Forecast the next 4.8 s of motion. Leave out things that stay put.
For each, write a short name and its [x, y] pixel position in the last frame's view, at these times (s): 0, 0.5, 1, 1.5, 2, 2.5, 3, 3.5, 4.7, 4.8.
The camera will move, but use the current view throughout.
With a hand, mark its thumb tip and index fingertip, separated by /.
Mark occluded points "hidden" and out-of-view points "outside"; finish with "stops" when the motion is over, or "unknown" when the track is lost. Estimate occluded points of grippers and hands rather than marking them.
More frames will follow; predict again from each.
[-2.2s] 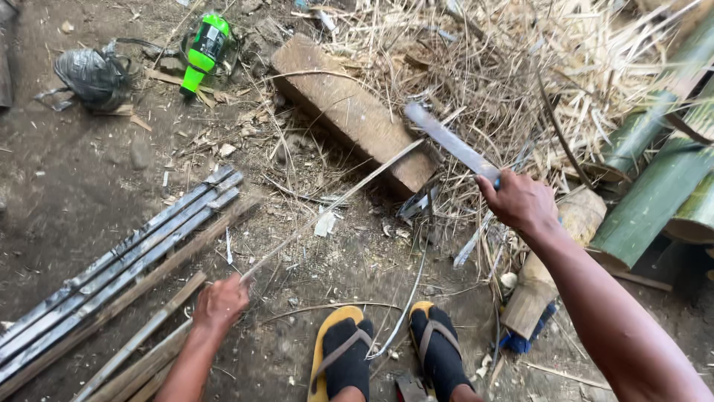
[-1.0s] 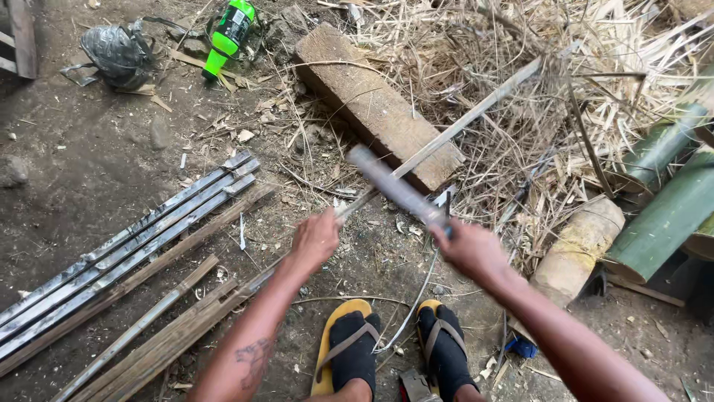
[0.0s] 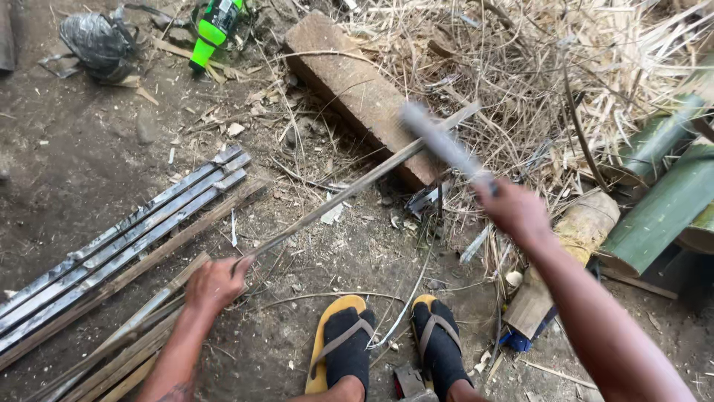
machete with dark handle: [453, 152] [395, 200] [397, 216] [466, 151] [403, 192] [453, 157] [473, 146] [445, 170] [500, 159] [483, 160]
thin bamboo strip: [262, 249] [354, 201] [349, 224] [314, 240] [348, 207] [325, 227] [300, 242] [288, 255] [239, 277] [219, 295]
left hand: [250, 257]/[238, 278] [337, 220]/[333, 226] [328, 232]/[325, 235] [290, 256]/[282, 262] [330, 228]/[325, 236] [320, 233]/[312, 245] [319, 236]/[314, 242] [306, 239]/[302, 242] [330, 223]/[319, 214] [358, 206]/[353, 193]
right hand: [478, 193]/[488, 196] [419, 236]/[442, 239] [435, 231]/[453, 241] [479, 185]/[496, 194] [425, 231]/[448, 235] [466, 185]/[488, 201] [492, 187]/[503, 204] [462, 201]/[476, 211] [513, 185]/[528, 217] [494, 180]/[511, 217]

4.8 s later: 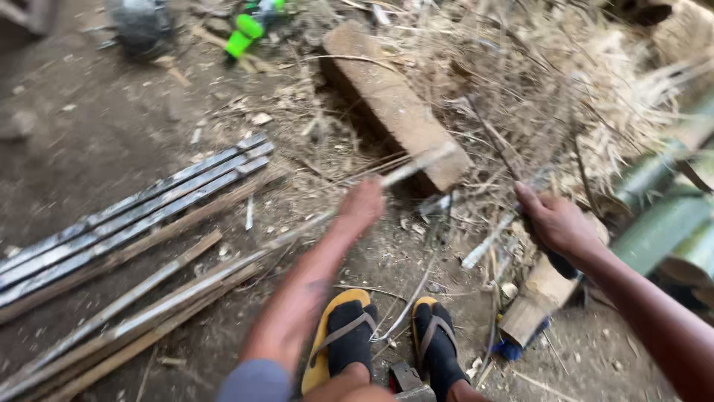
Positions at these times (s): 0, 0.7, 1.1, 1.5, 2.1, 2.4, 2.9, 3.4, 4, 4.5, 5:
machete with dark handle: [510, 168] [287, 218] [363, 226] [465, 243] [544, 248] [537, 247] [559, 243] [500, 230] [394, 240] [440, 217] [452, 245]
thin bamboo strip: [240, 265] [11, 339] [247, 330] stops
mottled gray and brown bamboo strip: [134, 248] [134, 248] [134, 248] [134, 248] [134, 248] [134, 248] [134, 248] [134, 248] [76, 311] [239, 221] [386, 176]
bunch of thin bamboo shavings: hidden hidden hidden [397, 221] [426, 261] [425, 267] [476, 200] hidden hidden hidden hidden
left hand: [378, 200]/[374, 187] [207, 269]/[206, 265] [318, 211]/[283, 174] [399, 224]/[402, 206] [413, 271]/[428, 259] [442, 320]/[431, 264] [428, 199]/[439, 199] [440, 155]/[448, 138] [233, 221]/[232, 208] [355, 162]/[349, 156] [283, 224]/[279, 211]
right hand: [519, 187]/[530, 226] [296, 246]/[314, 262] [356, 273]/[371, 278] [440, 276]/[449, 291] [506, 275]/[507, 289] [500, 272]/[499, 284] [510, 269]/[509, 281] [472, 268]/[473, 274] [392, 286]/[397, 288] [415, 259]/[416, 265] [424, 275]/[428, 281]

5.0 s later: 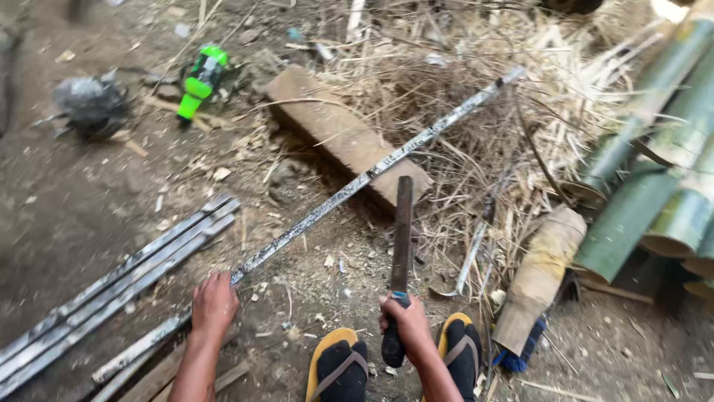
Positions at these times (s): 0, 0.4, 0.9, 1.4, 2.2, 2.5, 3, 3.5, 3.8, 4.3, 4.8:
machete with dark handle: [400, 262] [405, 233] [443, 199] [382, 218] [408, 194] [407, 188] [402, 186] [414, 169] [377, 196] [404, 184] [386, 190]
mottled gray and brown bamboo strip: [318, 212] [394, 171] [398, 162] [402, 164] [386, 167] [385, 158] [375, 172] [346, 191] [373, 171] [371, 180] [368, 175]
left hand: [234, 283]/[228, 270] [348, 229]/[328, 203] [322, 241]/[315, 240] [327, 244]/[318, 243] [304, 249]/[302, 254] [298, 253]/[298, 250] [300, 248]/[292, 246] [272, 255]/[269, 260] [312, 233]/[310, 237] [291, 258]/[288, 261] [289, 266]/[279, 265]
right hand: [380, 299]/[387, 304] [388, 281]/[401, 281] [483, 244]/[491, 232] [407, 251]/[424, 239] [420, 240]/[437, 238] [418, 236]/[435, 230] [421, 218]/[440, 223] [434, 206]/[449, 211] [405, 230]/[423, 230] [415, 221]/[436, 230] [412, 223]/[421, 235]

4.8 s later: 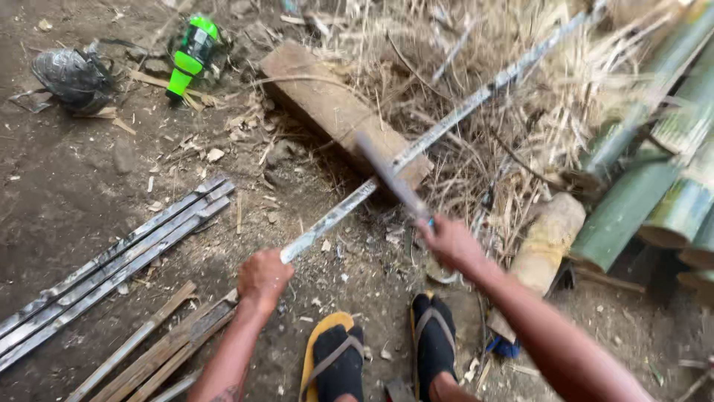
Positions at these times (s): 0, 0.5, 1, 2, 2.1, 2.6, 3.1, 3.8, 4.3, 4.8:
machete with dark handle: [398, 186] [424, 171] [417, 169] [372, 237] [428, 173] [424, 171] [416, 190] [468, 175] [377, 224] [428, 177]
mottled gray and brown bamboo strip: [385, 173] [381, 180] [334, 206] [337, 221] [319, 207] [322, 215] [323, 222] [301, 244] [304, 239] [290, 242]
left hand: [293, 259]/[283, 257] [302, 245]/[299, 239] [279, 250]/[276, 257] [303, 247]/[297, 254] [294, 242]/[285, 247] [286, 248]/[282, 251] [291, 252]/[285, 264] [249, 283]/[238, 284] [323, 228]/[317, 235] [292, 243]/[287, 251]
right hand: [424, 223]/[431, 235] [436, 202]/[451, 211] [429, 212]/[441, 222] [424, 252]/[444, 248] [440, 234]/[460, 232] [436, 222]/[456, 221] [439, 239]/[458, 241] [466, 215]/[489, 223] [420, 255]/[442, 250] [437, 222]/[460, 223]

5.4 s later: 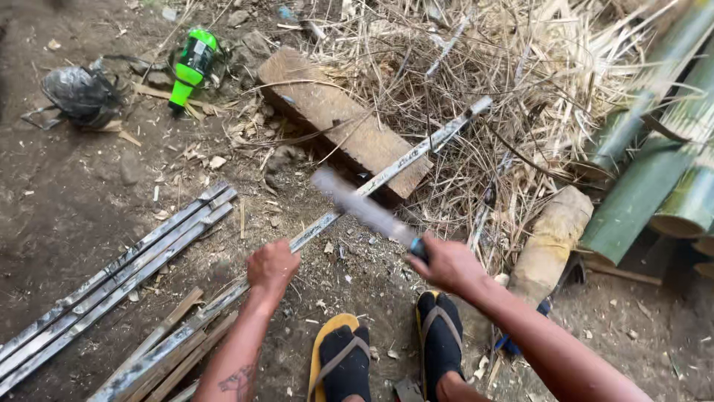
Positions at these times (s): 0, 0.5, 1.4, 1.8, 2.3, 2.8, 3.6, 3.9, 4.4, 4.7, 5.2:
machete with dark handle: [374, 214] [393, 200] [420, 182] [542, 151] [423, 176] [483, 157] [415, 168] [397, 187] [417, 182] [413, 189] [378, 210]
mottled gray and brown bamboo strip: [292, 246] [285, 249] [263, 270] [241, 286] [245, 278] [253, 276] [385, 182] [389, 179] [383, 173] [390, 171] [383, 172]
left hand: [282, 256]/[278, 263] [274, 261]/[271, 260] [287, 251]/[286, 256] [258, 274]/[245, 279] [256, 272]/[257, 275] [277, 263]/[263, 256] [311, 252]/[308, 240] [304, 269]/[295, 249] [308, 255]/[301, 240] [314, 233]/[313, 222] [314, 243]/[308, 251]
right hand: [412, 256]/[434, 247] [433, 229]/[452, 228] [435, 233]/[456, 231] [525, 185]/[533, 203] [436, 226]/[457, 222] [480, 197]/[498, 211] [418, 229]/[413, 231] [405, 210]/[408, 232] [417, 227]/[427, 232] [436, 234]/[458, 229] [410, 257]/[433, 252]

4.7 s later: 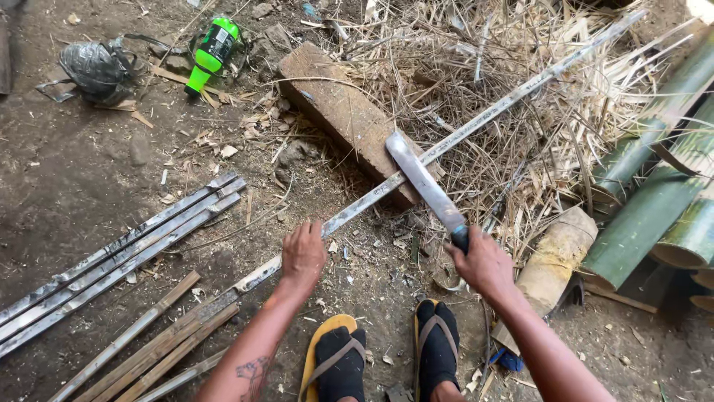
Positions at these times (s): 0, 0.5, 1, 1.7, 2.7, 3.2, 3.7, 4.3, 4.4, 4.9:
machete with dark handle: [430, 192] [393, 211] [423, 185] [414, 190] [377, 239] [411, 199] [443, 180] [432, 170] [438, 169] [478, 145]
mottled gray and brown bamboo strip: [407, 172] [400, 173] [415, 159] [379, 190] [389, 186] [376, 189] [409, 162] [380, 188] [380, 190] [378, 184]
left hand: [325, 227]/[324, 216] [325, 238]/[317, 245] [304, 243]/[299, 249] [311, 252]/[301, 262] [319, 243]/[310, 255] [278, 269]/[269, 279] [332, 242]/[326, 242] [313, 252]/[307, 252] [311, 255]/[304, 254] [285, 264]/[279, 276]
right hand: [449, 240]/[471, 237] [422, 261]/[445, 258] [441, 249]/[469, 244] [441, 241]/[458, 241] [428, 260]/[441, 249] [449, 242]/[463, 239] [457, 230]/[471, 240] [450, 219]/[470, 227] [454, 217]/[470, 224] [494, 187]/[510, 200]

